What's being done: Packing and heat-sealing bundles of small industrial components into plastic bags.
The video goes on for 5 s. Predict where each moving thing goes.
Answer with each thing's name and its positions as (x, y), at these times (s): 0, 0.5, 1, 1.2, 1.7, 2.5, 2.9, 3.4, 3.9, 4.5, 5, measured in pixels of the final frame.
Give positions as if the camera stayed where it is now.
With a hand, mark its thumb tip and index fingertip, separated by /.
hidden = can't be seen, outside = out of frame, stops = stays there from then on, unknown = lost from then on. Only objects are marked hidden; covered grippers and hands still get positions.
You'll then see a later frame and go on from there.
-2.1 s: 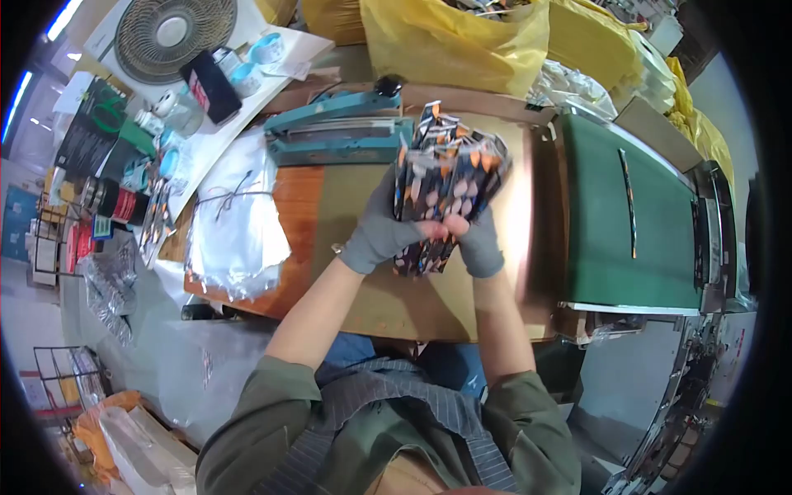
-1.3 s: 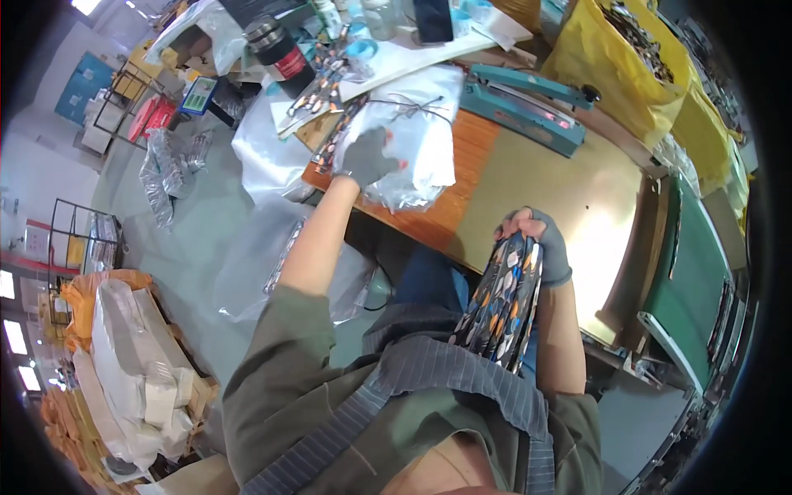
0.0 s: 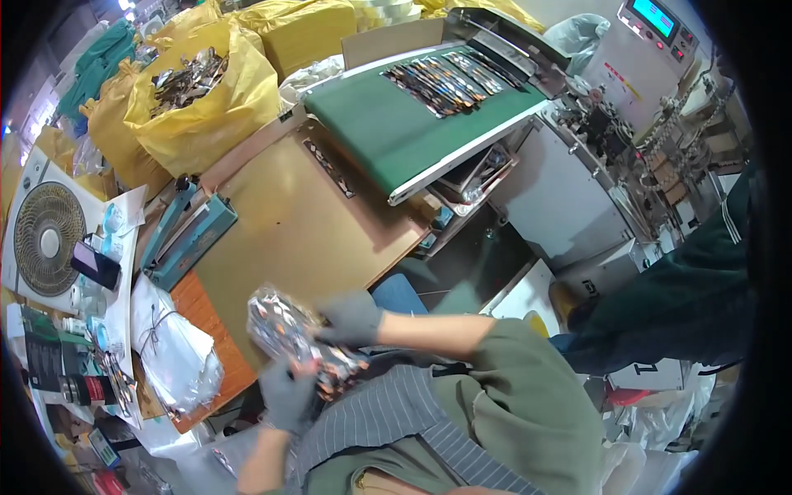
bundle of wrapped chopsticks: (303, 340) (205, 272) (202, 287) (205, 299) (172, 312) (217, 278) (195, 272) (177, 290) (201, 309) stops
clear plastic bag: (291, 328) (228, 245) (224, 265) (227, 277) (202, 279) (222, 274) (200, 272) (179, 286) (200, 309) stops
bunch of patterned chopstick wrappers: (119, 377) (119, 377) (119, 377) (119, 377) (119, 377) (119, 377) (119, 377) (119, 377) (107, 363) (171, 324) (195, 295)
left hand: (312, 363)/(298, 377) (174, 247)/(171, 242) (212, 255)/(215, 255) (192, 249)/(203, 254) (168, 256)/(171, 256) (229, 261)/(230, 257) (206, 262)/(210, 263) (186, 283)/(182, 287) (114, 374)/(110, 380) (209, 371)/(212, 368) (213, 354)/(221, 359)
right hand: (315, 332)/(322, 314) (279, 154)/(280, 142) (237, 248)/(225, 224) (227, 239)/(228, 221) (264, 182)/(271, 179) (193, 160)/(203, 153) (206, 186)/(214, 182) (233, 222)/(238, 192) (300, 280)/(298, 252) (167, 275)/(171, 277) (226, 288)/(207, 271)

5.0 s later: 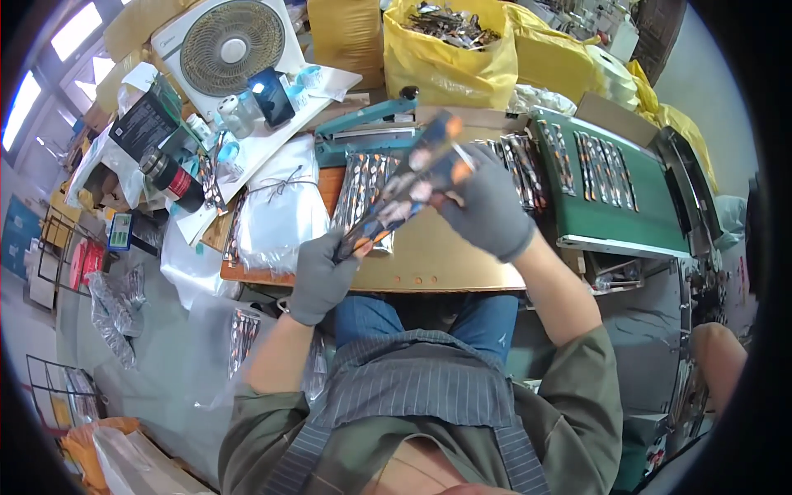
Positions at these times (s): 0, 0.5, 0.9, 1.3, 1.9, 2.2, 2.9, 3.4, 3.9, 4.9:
bunch of patterned chopstick wrappers: (402, 186) (353, 198) (377, 184) (382, 244) (370, 225) (380, 217) (385, 207) (345, 195) (443, 252) (474, 181)
bare wooden chopsticks: hidden (476, 139) (405, 209) (399, 216) (391, 224) (388, 239) (389, 220) (351, 220) (434, 266) (604, 187)
left hand: (361, 243)/(359, 252) (363, 240)/(373, 249) (381, 240)/(396, 248) (346, 268)/(339, 266) (346, 256)/(353, 280) (358, 259)/(366, 283) (359, 254)/(373, 281) (335, 240)/(365, 260) (403, 261)/(422, 306) (450, 189)/(461, 206)
right hand: (437, 202)/(432, 177) (495, 116)/(483, 125) (414, 185)/(410, 194) (424, 190)/(417, 198) (431, 192)/(441, 182) (437, 160)/(435, 169) (411, 200)/(405, 213) (495, 156)/(484, 157) (459, 130)/(444, 137) (635, 160)/(625, 154)

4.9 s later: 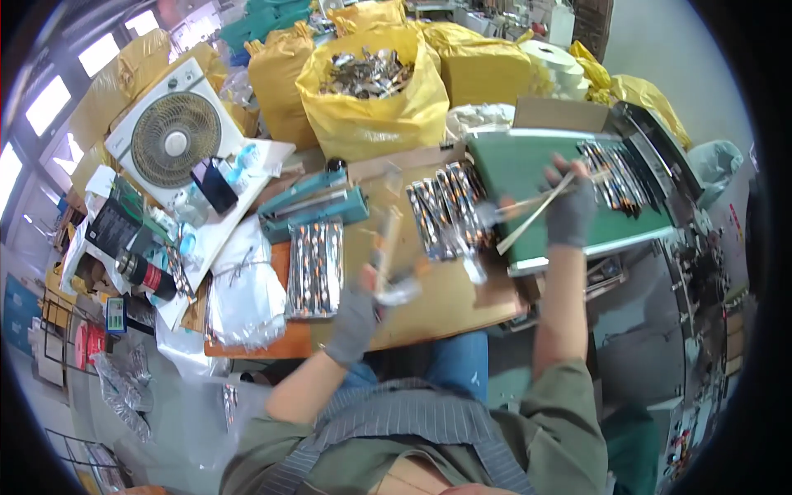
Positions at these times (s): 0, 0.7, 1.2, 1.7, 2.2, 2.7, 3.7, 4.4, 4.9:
bundle of wrapped chopsticks: (448, 210) (448, 210) (448, 210) (443, 224) (402, 271) (368, 273) (358, 368) (383, 363) (383, 257)
clear plastic bag: hidden hidden hidden hidden hidden hidden (268, 311) (367, 325) (382, 259)
left hand: (363, 262)/(382, 273) (493, 194)/(480, 173) (470, 217)/(457, 203) (385, 226)/(383, 237) (392, 233)/(394, 245) (375, 311)/(356, 253) (288, 302)/(296, 311) (365, 376)/(352, 382) (335, 258)/(329, 262)
right hand: (572, 169)/(560, 164) (694, 316)/(699, 310) (635, 292)/(648, 279) (442, 186)/(477, 190) (390, 242)/(395, 246) (356, 303)/(358, 226) (314, 314)/(305, 302) (392, 355)/(371, 346) (423, 243)/(422, 235)

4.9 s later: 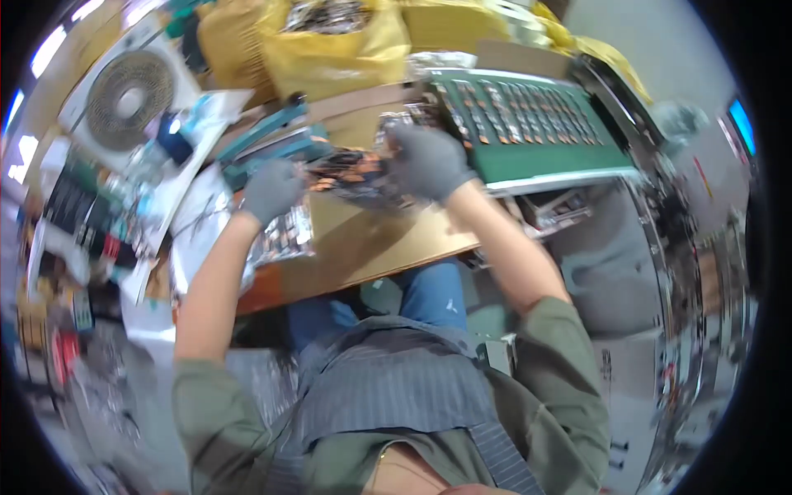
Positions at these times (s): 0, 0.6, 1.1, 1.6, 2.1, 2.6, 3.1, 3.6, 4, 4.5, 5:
bundle of wrapped chopsticks: (282, 233) (282, 233) (282, 233) (282, 233) (282, 233) (301, 259) (124, 356) hidden hidden hidden hidden
clear plastic bag: (282, 233) (282, 233) (282, 233) (282, 233) (282, 233) (303, 261) (125, 355) hidden hidden hidden hidden
teal heat sealer lever: (260, 131) (260, 131) (260, 131) (246, 131) (262, 149) (261, 133) stops
bundle of wrapped chopsticks: (355, 177) (364, 172) (308, 179) (292, 205) (285, 208) (286, 205) (122, 329) hidden hidden hidden hidden
clear plastic bag: (355, 177) (365, 163) (302, 173) (287, 198) (282, 202) (282, 201) (119, 332) hidden hidden hidden hidden
large translucent plastic sack: (257, 384) (257, 384) (257, 384) (257, 384) (257, 384) (257, 384) (206, 413) (209, 403) (198, 376) stops
bundle of wrapped chopsticks: (408, 124) (408, 124) (408, 124) (408, 124) (408, 124) (408, 124) (408, 124) (408, 124) (398, 144) (404, 146) (341, 129)
left hand: (306, 181)/(299, 189) (314, 140)/(319, 129) (289, 142)/(282, 117) (280, 182)/(282, 181) (268, 202)/(256, 206) (277, 210)/(268, 221) (214, 425)/(177, 405) (233, 470)/(231, 470) (243, 325)/(229, 301) (363, 136)/(375, 148) (342, 205)/(336, 158)
right hand: (397, 155)/(396, 148) (419, 114)/(420, 112) (317, 127)/(335, 136) (263, 98)/(279, 87) (306, 120)/(314, 118) (293, 220)/(303, 210) (151, 355)/(141, 339) (200, 363)/(188, 361) (353, 132)/(374, 108) (385, 136)/(406, 144) (350, 181)/(342, 140)

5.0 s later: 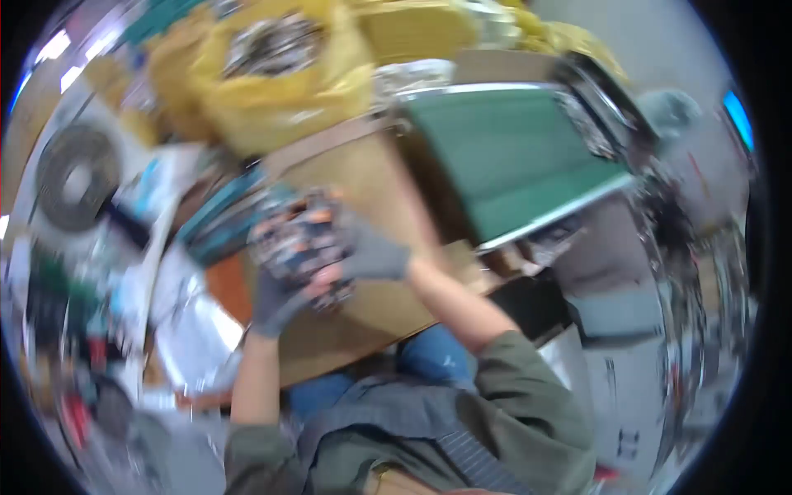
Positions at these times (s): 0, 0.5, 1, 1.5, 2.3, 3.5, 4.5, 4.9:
bundle of wrapped chopsticks: (303, 245) (353, 367) (343, 373) (372, 384) (297, 254) (284, 281) (242, 304) (250, 304)
clear plastic bag: hidden (174, 366) (198, 366) (245, 358) (281, 292) (269, 277) (241, 299) (249, 300)
left hand: (321, 295)/(303, 240) (303, 375)/(309, 351) (199, 343)/(208, 339) (315, 328)/(310, 331) (235, 266)/(233, 268) (261, 260)/(263, 258) (217, 277)/(206, 272) (157, 326)/(161, 325)
right hand: (325, 284)/(306, 220) (275, 359)/(265, 355) (273, 350)/(257, 331) (301, 308)/(288, 296) (328, 209)/(326, 202) (220, 168)/(241, 153) (289, 202)/(300, 186) (409, 293)/(407, 290)

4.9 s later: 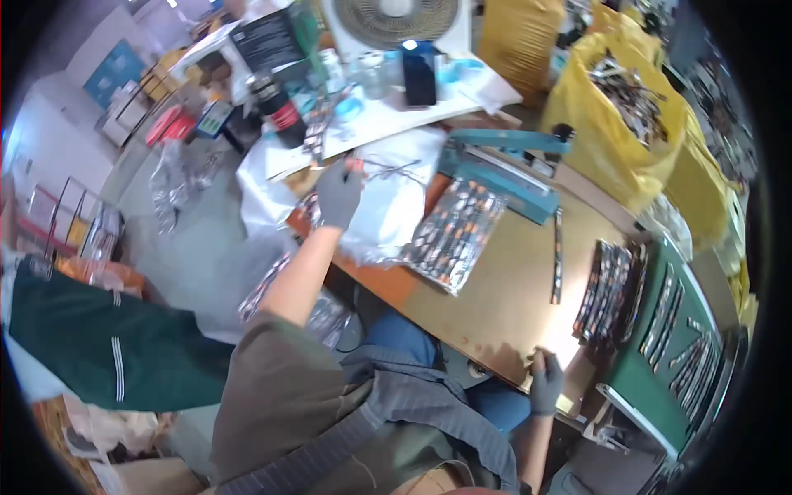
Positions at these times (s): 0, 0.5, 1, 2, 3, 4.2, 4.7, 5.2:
bunch of patterned chopstick wrappers: (318, 130) (306, 101) (311, 180) (444, 248) (538, 376) (599, 304) hidden hidden
bundle of wrapped chopsticks: (609, 292) (609, 292) (609, 292) (609, 292) (609, 292) (609, 292) (583, 277) (569, 289)
left hand: (357, 166)/(358, 168) (301, 133)/(295, 131) (321, 223)/(324, 229) (453, 314)/(451, 332) (501, 388)/(477, 411) (584, 308)/(577, 315) (554, 224)/(534, 203) (586, 259)/(574, 256)
right hand: (540, 353)/(538, 349) (508, 369)/(509, 365) (473, 308)/(471, 306) (659, 336)/(650, 322) (544, 383)/(545, 366) unknown

